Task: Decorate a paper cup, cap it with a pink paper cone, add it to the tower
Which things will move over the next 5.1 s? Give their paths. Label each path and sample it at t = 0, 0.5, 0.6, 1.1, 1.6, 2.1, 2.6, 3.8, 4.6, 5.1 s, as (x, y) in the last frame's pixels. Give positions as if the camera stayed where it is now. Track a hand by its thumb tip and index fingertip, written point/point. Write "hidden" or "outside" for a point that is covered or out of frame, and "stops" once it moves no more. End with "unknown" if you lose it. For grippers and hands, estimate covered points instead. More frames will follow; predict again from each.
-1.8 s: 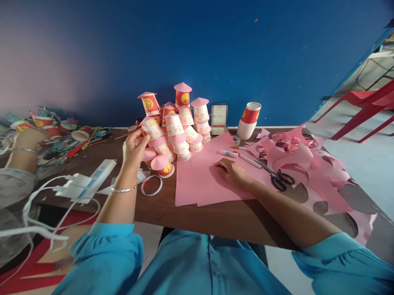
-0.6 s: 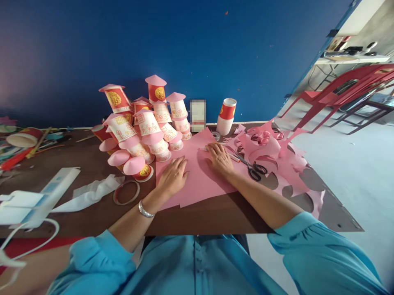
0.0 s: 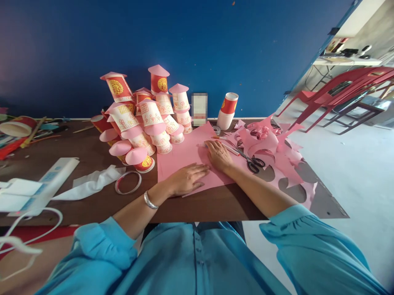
thin tape ring: (128, 183) (128, 183) (128, 183) (128, 183) (128, 183) (127, 183) (192, 180) (192, 180) (192, 183) (191, 183)
left hand: (204, 183)/(211, 172) (210, 196)/(219, 188) (210, 191)/(216, 175) (206, 184)/(207, 165) (197, 197)/(203, 193) (130, 193)/(132, 192) (184, 188)/(187, 192) (189, 173)/(195, 169) (189, 171)/(196, 169) (186, 166)/(192, 161)
right hand: (209, 151)/(204, 144) (218, 147)/(212, 141) (218, 147)/(212, 141) (216, 147)/(211, 143) (212, 154)/(209, 156) (213, 152)/(209, 148) (213, 152)/(208, 147) (218, 147)/(215, 144) (219, 147)/(215, 143) (222, 143)/(216, 139)

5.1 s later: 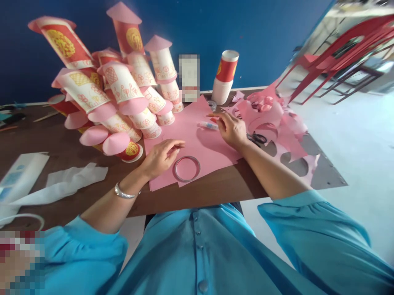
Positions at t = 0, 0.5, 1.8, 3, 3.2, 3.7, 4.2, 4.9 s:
white marker pen: hidden (227, 126) (194, 130) (211, 122) (211, 123) (212, 122) (210, 124) (208, 128)
left hand: (179, 150)/(185, 144) (179, 149)/(184, 143) (179, 142)/(180, 141) (181, 150)/(187, 145) (199, 176)/(208, 169) (184, 165)/(192, 163) (205, 204)/(206, 178) (211, 207)/(204, 171)
right hand: (218, 119)/(211, 116) (235, 117)/(234, 121) (198, 120)/(195, 128) (213, 113)/(210, 119) (212, 114)/(209, 119) (211, 115)/(209, 119) (210, 117)/(209, 119) (202, 121)/(203, 122)

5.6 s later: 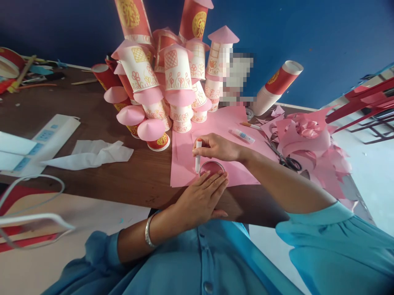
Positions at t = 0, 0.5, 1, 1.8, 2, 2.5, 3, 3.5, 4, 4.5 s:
white marker pen: (198, 156) (201, 153) (223, 151) (249, 192) (248, 197) (280, 215) (238, 152) (232, 151) stops
left hand: (229, 216)/(228, 180) (228, 214)/(228, 181) (225, 215)/(226, 181) (227, 211)/(233, 181) (227, 213)/(232, 182) (229, 217)/(232, 182) (224, 209)/(229, 183) (219, 198)/(225, 185) (211, 189)/(223, 164) (207, 183)/(218, 163)
right hand: (189, 154)/(198, 156) (193, 150)/(202, 152) (221, 146)/(223, 150) (247, 193)/(240, 189) (248, 200)/(241, 195) (275, 226)/(271, 220) (227, 175)/(219, 161) (222, 179)/(215, 162) (221, 179)/(215, 162) (222, 178)/(217, 160)

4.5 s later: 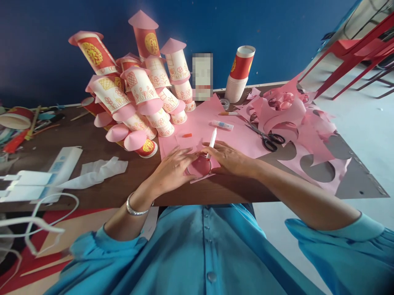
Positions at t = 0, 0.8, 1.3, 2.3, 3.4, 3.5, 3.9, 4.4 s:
thin tape ring: (199, 165) (199, 166) (199, 166) (199, 166) (199, 166) (199, 166) (198, 167) (182, 156)
white marker pen: (212, 142) (186, 195) (185, 185) (204, 194) (256, 168) (254, 152) (217, 124) (219, 120)
left hand: (196, 175)/(202, 155) (197, 173)/(202, 159) (197, 172)/(202, 159) (198, 172)/(203, 160) (197, 173)/(201, 160) (197, 173)/(201, 160) (196, 176)/(202, 158) (181, 168)/(182, 144)
right hand: (209, 168)/(200, 153) (185, 212)/(183, 204) (183, 194)/(182, 188) (208, 200)/(199, 198) (252, 175)/(246, 168) (251, 164)/(246, 156) (218, 125)/(219, 123) (222, 123)/(221, 123)

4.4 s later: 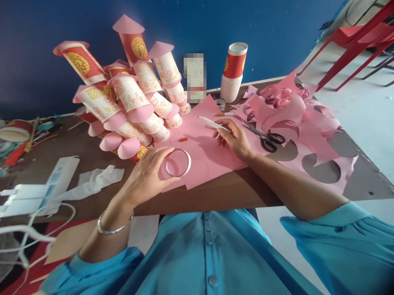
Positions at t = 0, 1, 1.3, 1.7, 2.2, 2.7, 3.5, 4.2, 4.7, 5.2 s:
white marker pen: (214, 124) (214, 127) (212, 130) (208, 136) (206, 141) (202, 141) (226, 117) (231, 117) stops
small red pen cap: (182, 139) (182, 139) (184, 139) (188, 136) (191, 142) (189, 141) (218, 116) stops
left hand: (176, 175)/(176, 151) (162, 161)/(168, 152) (179, 140)/(181, 142) (187, 139)/(187, 137) (193, 143)/(192, 144) (193, 143)/(191, 139) (185, 145)/(186, 137) (184, 144)/(180, 132) (185, 145)/(182, 135) (185, 145)/(182, 139)
right hand: (216, 127)/(216, 126) (215, 129)/(215, 129) (217, 128)/(215, 129) (213, 133)/(211, 136) (212, 133)/(210, 140) (211, 135)/(208, 139) (231, 123)/(228, 121) (257, 129)/(257, 128) (278, 141)/(269, 134) unknown

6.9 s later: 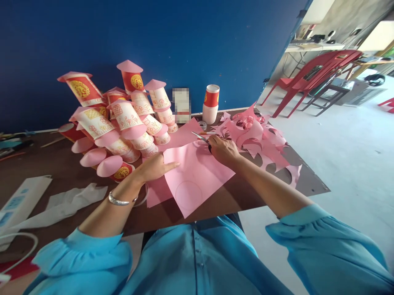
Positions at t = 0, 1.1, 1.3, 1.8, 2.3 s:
pink paper sheet: (196, 174) (196, 158) (201, 153) (202, 163) (208, 163)
black-handled scissors: (207, 142) (253, 156) (271, 168) (222, 185) (228, 185)
left hand: (181, 163)/(173, 159) (165, 154)/(166, 153) (168, 151)/(168, 149) (176, 160)/(177, 159) (199, 179)/(194, 179)
right hand: (212, 144)/(210, 143) (243, 164)/(248, 153) (253, 174)/(262, 162) (213, 192)/(213, 182) (220, 192)/(218, 183)

